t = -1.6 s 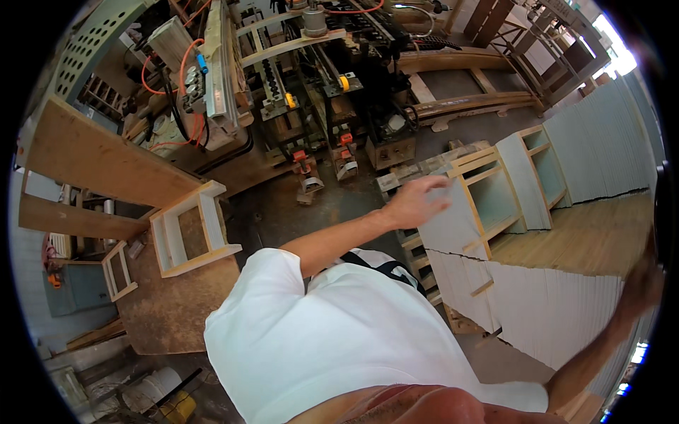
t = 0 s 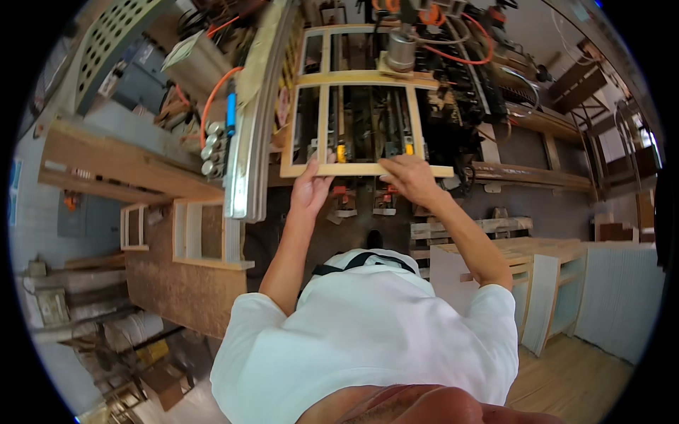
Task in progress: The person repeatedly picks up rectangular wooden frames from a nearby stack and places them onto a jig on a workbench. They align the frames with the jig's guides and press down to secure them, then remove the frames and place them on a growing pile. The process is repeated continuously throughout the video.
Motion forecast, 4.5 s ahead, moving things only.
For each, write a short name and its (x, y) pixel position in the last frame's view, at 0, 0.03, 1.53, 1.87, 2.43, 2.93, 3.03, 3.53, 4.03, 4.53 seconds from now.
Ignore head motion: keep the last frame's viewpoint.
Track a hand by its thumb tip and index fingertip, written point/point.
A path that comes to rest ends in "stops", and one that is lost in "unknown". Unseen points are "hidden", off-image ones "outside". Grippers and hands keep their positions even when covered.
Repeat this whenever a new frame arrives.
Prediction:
rectangular wooden frame with crossbar: (355, 51) (355, 51) (348, 69) (342, 72) (351, 87) (354, 83) (354, 90) (347, 82) (352, 83) (349, 76)
rectangular wooden frame with crossbar: (355, 123) (354, 122) (343, 50) stops
left hand: (311, 160)/(321, 150) (313, 158)/(322, 149) (329, 94)/(343, 89) (339, 99)/(346, 92) (358, 114)/(361, 110) (365, 108)/(371, 107) (365, 117)/(370, 116) (355, 108)/(360, 106) (359, 114)/(361, 111) (356, 102)/(362, 102)
right hand: (384, 179)/(382, 163) (386, 177)/(384, 161) (354, 78)/(348, 72) stops

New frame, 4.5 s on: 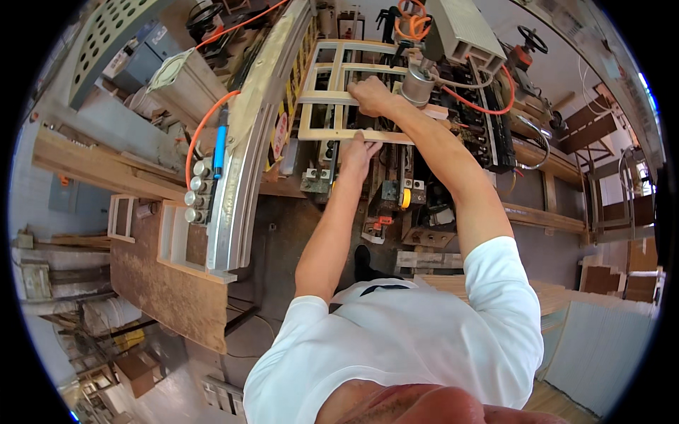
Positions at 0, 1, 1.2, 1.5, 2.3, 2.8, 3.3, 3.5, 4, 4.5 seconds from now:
rectangular wooden frame with crossbar: (359, 102) (363, 144) (350, 196) (334, 244) (292, 297) (295, 289) (273, 290) (236, 304) (176, 269) (180, 247)
rectangular wooden frame with crossbar: (355, 71) (355, 73) (354, 74) (354, 74) (351, 74) (348, 74) (355, 71) (355, 68) (367, 86) (367, 86)
left hand: (361, 132)/(368, 131) (344, 194)/(351, 189) (332, 250)/(339, 242) (316, 296)/(326, 289) (289, 310)/(289, 308) (300, 308)/(301, 306) (288, 320)/(286, 316) (248, 340)/(247, 332) (174, 292)/(178, 285) (194, 257)/(192, 258)
right hand: (364, 101)/(359, 93) (359, 104)/(353, 94) (361, 108)/(356, 100) (358, 105)/(351, 97) (354, 101)/(347, 97) (354, 102)/(349, 96) (356, 100)/(352, 94) (355, 102)/(354, 89) (339, 157)/(342, 144) (394, 308)/(395, 301)

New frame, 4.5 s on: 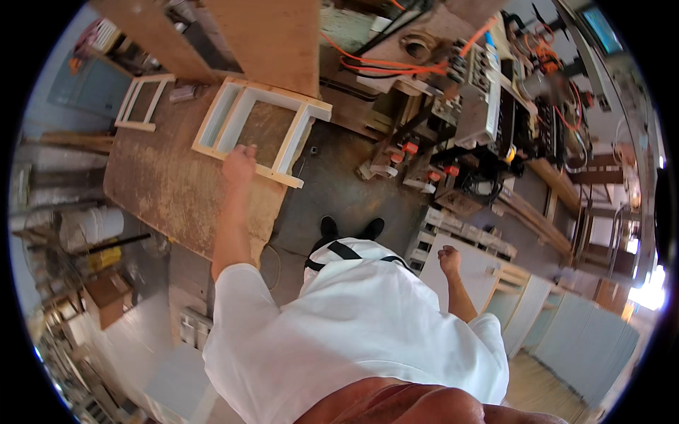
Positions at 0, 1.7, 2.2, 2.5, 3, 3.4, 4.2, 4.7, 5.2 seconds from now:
rectangular wooden frame with crossbar: (256, 129) (287, 127) stops
rectangular wooden frame with crossbar: hidden (570, 412) (561, 236) (519, 156) (492, 107) (494, 116) (496, 114) (494, 111) (501, 70)
left hand: (257, 149)/(247, 152) (479, 284)/(481, 274) (542, 208)/(544, 215) (474, 136)/(480, 139) (442, 102)/(445, 103) (439, 104)/(444, 108) (444, 107)/(449, 110) (445, 108)/(450, 110) (464, 73)/(467, 77)
right hand: (442, 252)/(443, 247) outside/(566, 422) (544, 249)/(552, 236) (508, 208)/(519, 195) (492, 163)/(497, 150) (491, 165)/(496, 152) (496, 165)/(499, 152) (496, 161)/(499, 148) (504, 108)/(505, 100)

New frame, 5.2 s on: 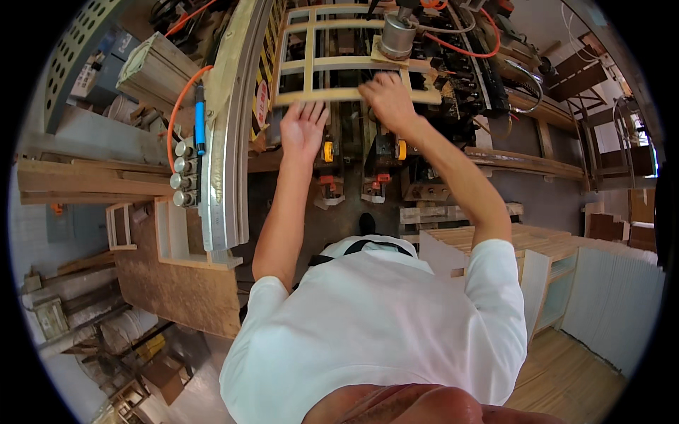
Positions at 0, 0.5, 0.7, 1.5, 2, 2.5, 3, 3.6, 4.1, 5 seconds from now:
rectangular wooden frame with crossbar: (339, 40) (340, 56) (341, 62) (342, 91) (354, 189) (325, 272) (308, 272) (293, 266) (213, 302) (184, 238)
rectangular wooden frame with crossbar: (342, 59) (328, 42) (323, 41) (328, 48) (324, 49) (331, 38) (336, 37) (328, 36) (322, 37) (341, 50)
left hand: (295, 101)/(308, 98) (323, 83)/(339, 83) (308, 70)/(334, 67) (334, 116)/(340, 110) (353, 250)/(355, 242) (312, 293)/(314, 291) (300, 280)/(302, 279) (310, 284)/(302, 279) (223, 323)/(214, 317) (195, 251)/(191, 254)
right hand: (373, 100)/(367, 90) (356, 59)/(353, 56) (350, 61)/(341, 54) (350, 61)/(343, 55) (349, 62)/(336, 55) (338, 59)/(327, 50) (332, 62)/(325, 58) (339, 57)/(331, 51) (342, 58)/(337, 38) (394, 256)/(399, 247)

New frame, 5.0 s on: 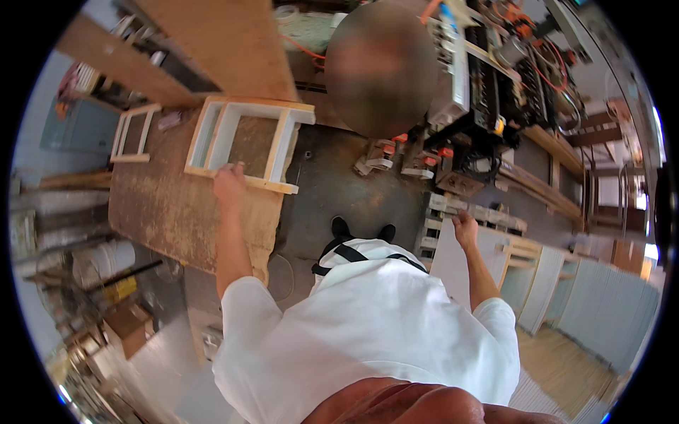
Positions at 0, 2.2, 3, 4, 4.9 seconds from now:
rectangular wooden frame with crossbar: (499, 48) (499, 48) (499, 48) (499, 48) (480, 38)
rectangular wooden frame with crossbar: hidden (588, 203) (471, 81) (471, 79) (459, 19)
left hand: (242, 168)/(232, 172) (542, 229)/(547, 222) (425, 85)/(428, 83) (433, 90)/(433, 85) (444, 38)/(446, 50)
right hand: (453, 217)/(457, 210) (578, 266)/(588, 248) (474, 132)/(480, 118) (481, 130)/(483, 116) (469, 47)/(466, 42)

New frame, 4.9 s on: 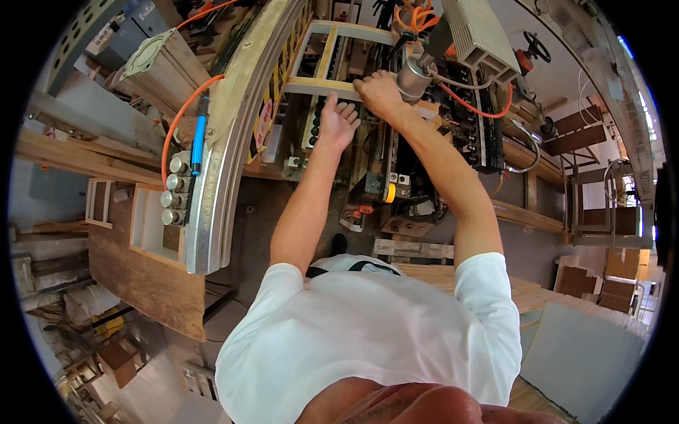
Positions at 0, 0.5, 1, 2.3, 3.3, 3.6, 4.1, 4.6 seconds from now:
rectangular wooden frame with crossbar: (351, 78) (346, 86) (345, 135) (288, 275) (287, 273) (280, 270) (203, 290) (147, 249)
rectangular wooden frame with crossbar: (350, 60) (346, 58) (348, 57) (344, 63) (349, 64) (350, 63) (345, 60) (373, 80)
left hand: (329, 93)/(346, 102) (329, 110)/(341, 104) (346, 181)/(346, 170) (285, 283)/(283, 278) (286, 277)/(282, 272) (286, 287)/(279, 279) (218, 325)/(203, 313) (146, 267)/(145, 258)
right hand: (366, 95)/(363, 89) (364, 95)/(356, 84) (366, 92)/(359, 86) (346, 89)/(339, 84) (345, 90)/(339, 84) (349, 92)/(343, 85) (350, 90)/(352, 74) (319, 207)/(322, 195)

